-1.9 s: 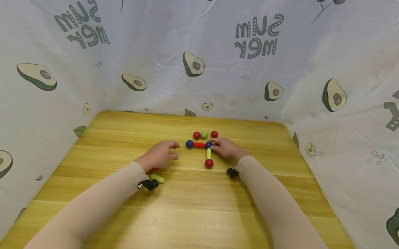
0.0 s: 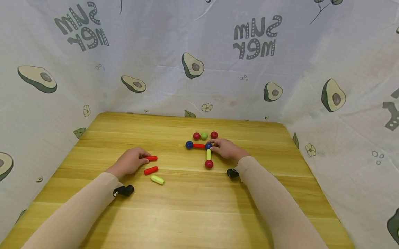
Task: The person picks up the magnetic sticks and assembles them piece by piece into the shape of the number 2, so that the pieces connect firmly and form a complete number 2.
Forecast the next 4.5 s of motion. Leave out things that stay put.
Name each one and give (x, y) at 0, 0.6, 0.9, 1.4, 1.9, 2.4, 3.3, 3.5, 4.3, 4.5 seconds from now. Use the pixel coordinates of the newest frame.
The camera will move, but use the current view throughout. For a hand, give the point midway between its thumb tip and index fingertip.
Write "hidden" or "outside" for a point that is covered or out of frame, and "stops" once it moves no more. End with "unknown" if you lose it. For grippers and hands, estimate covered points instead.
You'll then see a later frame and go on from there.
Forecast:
red magnetic stick: (151, 159) (151, 159) (150, 159) (151, 158) (157, 157) (169, 156) (187, 159) (190, 160) (199, 162) (199, 162)
left hand: (156, 160) (156, 160) (156, 160) (157, 160) (162, 158) (174, 158) (194, 161) (197, 161) (205, 163) (206, 164)

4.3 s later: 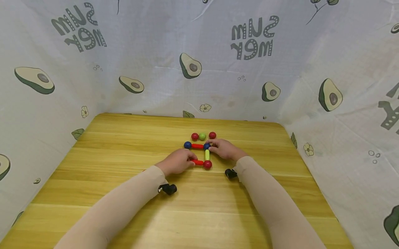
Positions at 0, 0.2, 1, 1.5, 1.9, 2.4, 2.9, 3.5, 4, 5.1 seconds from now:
left hand: (204, 164) (204, 164) (204, 165) (203, 165) (203, 166) (203, 165) (204, 166) (204, 165) (204, 158) (202, 135)
right hand: (214, 147) (214, 147) (214, 147) (214, 147) (215, 146) (214, 154) (212, 166) (212, 166) (215, 165) (216, 165)

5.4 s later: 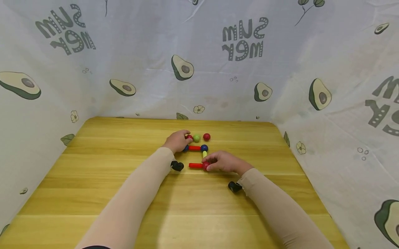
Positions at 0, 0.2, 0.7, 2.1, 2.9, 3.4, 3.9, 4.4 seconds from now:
red magnetic ball: (189, 138) (189, 138) (189, 138) (174, 147) (174, 162) (176, 165) (178, 165) (181, 165)
left hand: (198, 137) (199, 138) (199, 138) (183, 147) (183, 163) (185, 167) (187, 166) (191, 166)

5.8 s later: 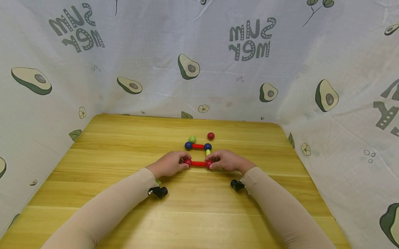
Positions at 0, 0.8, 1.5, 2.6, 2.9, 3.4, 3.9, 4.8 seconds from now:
red magnetic stick: hidden hidden (148, 172) (149, 171) (149, 170) (151, 166) (163, 166) (181, 174)
left hand: (197, 165) (184, 159) (159, 171) (159, 173) (158, 173) (160, 168) (172, 165) (188, 172)

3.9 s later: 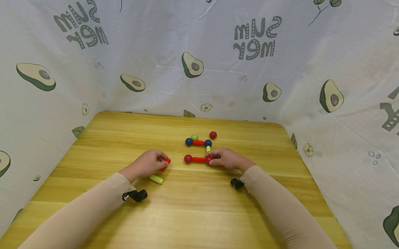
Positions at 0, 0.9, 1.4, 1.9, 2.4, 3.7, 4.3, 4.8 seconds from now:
red magnetic stick: (165, 165) (183, 173) (185, 173) stops
left hand: (175, 163) (191, 170) (193, 171) (194, 170) (194, 169) (194, 168) (193, 165) (189, 145)

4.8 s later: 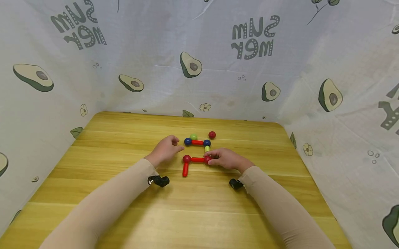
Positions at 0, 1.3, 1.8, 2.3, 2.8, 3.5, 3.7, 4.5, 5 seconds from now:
green magnetic ball: (193, 138) hidden (193, 137) (189, 129) (177, 131) (165, 144) (163, 148) (161, 156) (161, 158)
left hand: (188, 145) (201, 136) (201, 136) (197, 129) (185, 130) (173, 144) (171, 149) (169, 157) (169, 159)
right hand: (212, 161) (213, 161) (213, 162) (213, 161) (212, 161) (213, 161) (212, 159) (193, 157) (192, 161)

